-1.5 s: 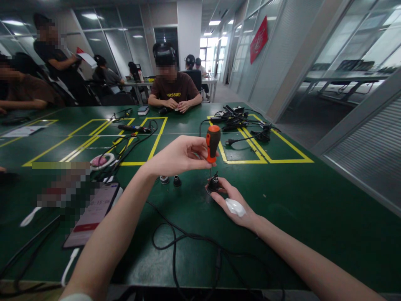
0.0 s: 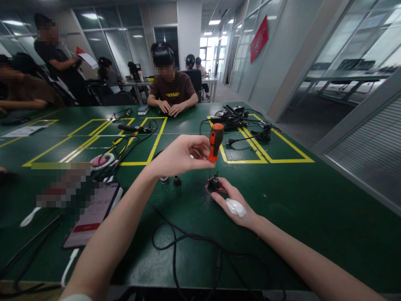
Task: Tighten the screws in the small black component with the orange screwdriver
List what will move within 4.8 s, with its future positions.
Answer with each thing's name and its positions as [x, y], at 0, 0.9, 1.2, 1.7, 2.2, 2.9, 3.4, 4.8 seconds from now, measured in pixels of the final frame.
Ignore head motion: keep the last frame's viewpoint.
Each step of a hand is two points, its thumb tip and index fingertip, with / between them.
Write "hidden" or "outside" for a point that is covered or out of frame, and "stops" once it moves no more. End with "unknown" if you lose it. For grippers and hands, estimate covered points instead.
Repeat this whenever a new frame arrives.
left hand: [216, 168]/[215, 157] [216, 168]/[214, 155] [217, 168]/[215, 155] [217, 169]/[217, 152] [214, 167]/[220, 150] [215, 167]/[218, 151] [215, 167]/[217, 151] [219, 157]/[216, 109]

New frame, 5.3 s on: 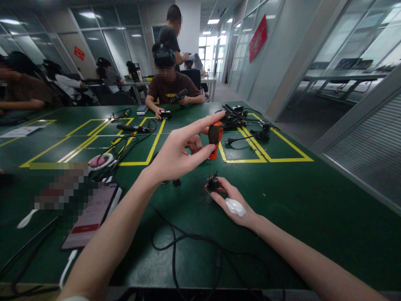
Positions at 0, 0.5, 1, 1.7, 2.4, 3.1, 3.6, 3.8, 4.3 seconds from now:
left hand: [214, 148]/[222, 114] [217, 150]/[227, 123] [215, 149]/[227, 121] [224, 153]/[222, 124] [220, 152]/[234, 118] [219, 149]/[226, 123] [216, 153]/[226, 119] [218, 154]/[224, 124] [213, 152]/[228, 124]

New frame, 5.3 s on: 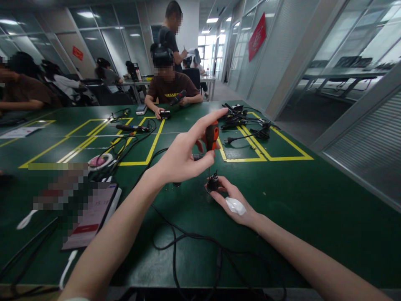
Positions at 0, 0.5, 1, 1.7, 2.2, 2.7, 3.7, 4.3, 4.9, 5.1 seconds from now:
left hand: [213, 154]/[230, 113] [223, 153]/[230, 106] [220, 153]/[233, 111] [221, 153]/[232, 113] [217, 153]/[230, 113] [217, 154]/[229, 112] [214, 154]/[230, 115] [220, 154]/[231, 111] [222, 156]/[229, 110] [217, 153]/[233, 111]

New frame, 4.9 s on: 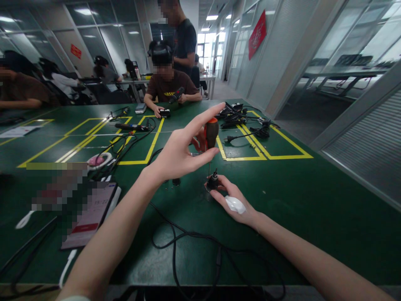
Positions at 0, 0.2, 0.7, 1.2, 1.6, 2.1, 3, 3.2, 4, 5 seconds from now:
left hand: [221, 155]/[229, 108] [217, 151]/[232, 108] [217, 150]/[233, 110] [218, 151]/[230, 106] [218, 152]/[234, 107] [220, 153]/[234, 107] [220, 155]/[228, 113] [216, 154]/[230, 108] [220, 167]/[214, 166] [215, 166]/[214, 158]

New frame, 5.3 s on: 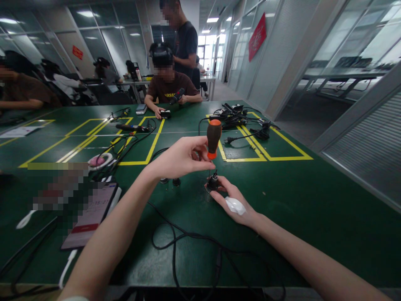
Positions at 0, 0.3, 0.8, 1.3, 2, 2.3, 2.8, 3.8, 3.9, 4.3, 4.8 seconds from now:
left hand: [216, 169]/[213, 159] [217, 169]/[217, 153] [217, 157]/[221, 123] [219, 154]/[223, 108] [219, 146]/[228, 123] [215, 141]/[225, 122] [211, 140]/[232, 118] [221, 143]/[233, 116] [220, 141]/[233, 112] [222, 144]/[232, 121] [220, 145]/[228, 126]

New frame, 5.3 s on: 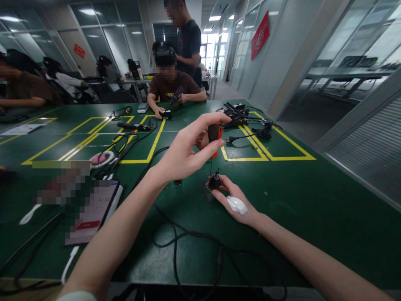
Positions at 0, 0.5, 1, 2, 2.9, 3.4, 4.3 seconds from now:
left hand: [224, 145]/[231, 123] [217, 141]/[232, 120] [222, 144]/[233, 121] [225, 147]/[235, 122] [226, 151]/[238, 118] [227, 153]/[239, 113] [222, 150]/[238, 117]

